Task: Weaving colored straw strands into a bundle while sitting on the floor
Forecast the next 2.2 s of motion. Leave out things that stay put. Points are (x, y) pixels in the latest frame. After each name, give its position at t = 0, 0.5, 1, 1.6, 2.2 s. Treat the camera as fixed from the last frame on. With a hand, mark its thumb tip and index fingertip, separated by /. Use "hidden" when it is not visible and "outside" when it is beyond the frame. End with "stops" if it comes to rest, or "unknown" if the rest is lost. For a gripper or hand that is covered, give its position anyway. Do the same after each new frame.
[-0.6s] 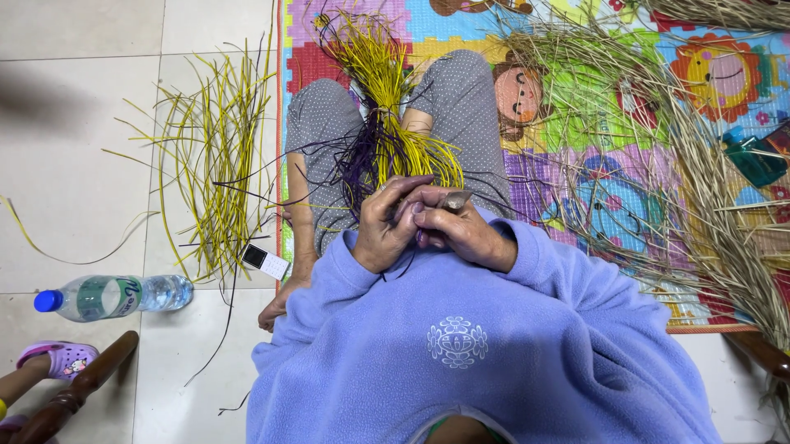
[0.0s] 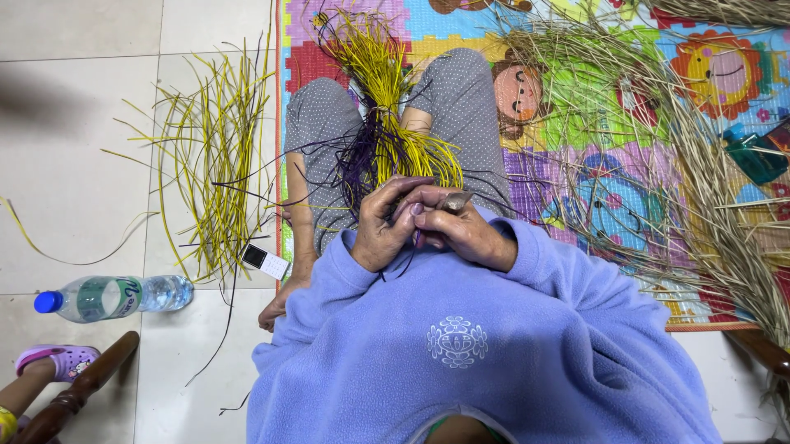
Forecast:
small metal hand tool: (454, 202) (455, 201) (458, 198) (528, 172) hidden
dark purple straw strand: (416, 242) (415, 242) (417, 239) (356, 201) (329, 269)
left hand: (419, 206)/(428, 184) (417, 205)/(428, 182) (417, 206)/(430, 179) (331, 192)/(364, 167) (367, 285)/(371, 248)
right hand: (419, 219)/(404, 212) (419, 219)/(407, 214) (426, 213)/(408, 211) (475, 167)/(465, 157) (454, 174)/(446, 172)

